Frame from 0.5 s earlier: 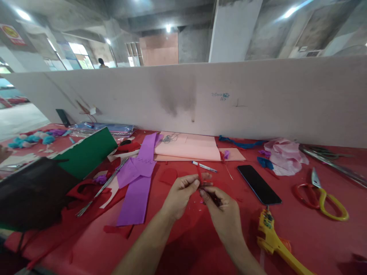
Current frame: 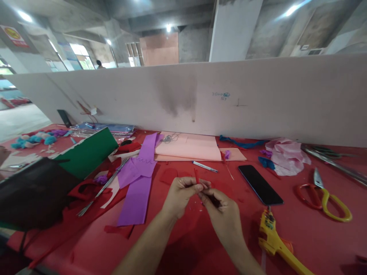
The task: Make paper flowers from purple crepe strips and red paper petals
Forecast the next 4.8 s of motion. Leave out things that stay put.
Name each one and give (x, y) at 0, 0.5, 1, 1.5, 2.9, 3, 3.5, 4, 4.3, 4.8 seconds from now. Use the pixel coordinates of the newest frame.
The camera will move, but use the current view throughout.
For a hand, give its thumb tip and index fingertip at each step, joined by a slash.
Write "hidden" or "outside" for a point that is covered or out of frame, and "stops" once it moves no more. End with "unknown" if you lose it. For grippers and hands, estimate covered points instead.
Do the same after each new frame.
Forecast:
thin wire stem wrapped in red paper: (199, 187) (199, 191) (200, 197) (202, 196) (209, 194) (201, 184) (186, 177) (194, 182) (191, 177) (186, 177)
left hand: (204, 186)/(206, 187) (205, 183)/(201, 185) (204, 182)/(205, 185) (208, 185)/(207, 190) (213, 192)/(211, 193) (205, 184)/(202, 183) (185, 168)/(184, 168) (191, 176)/(192, 181) (189, 172)/(188, 172) (182, 168)/(179, 167)
right hand: (199, 193)/(197, 192) (198, 192)/(197, 196) (195, 194)/(197, 199) (216, 183)/(214, 186) (212, 191)/(211, 185) (210, 187)/(206, 184) (201, 196)/(193, 190) (209, 196)/(197, 188) (207, 193)/(200, 186) (204, 192)/(200, 194)

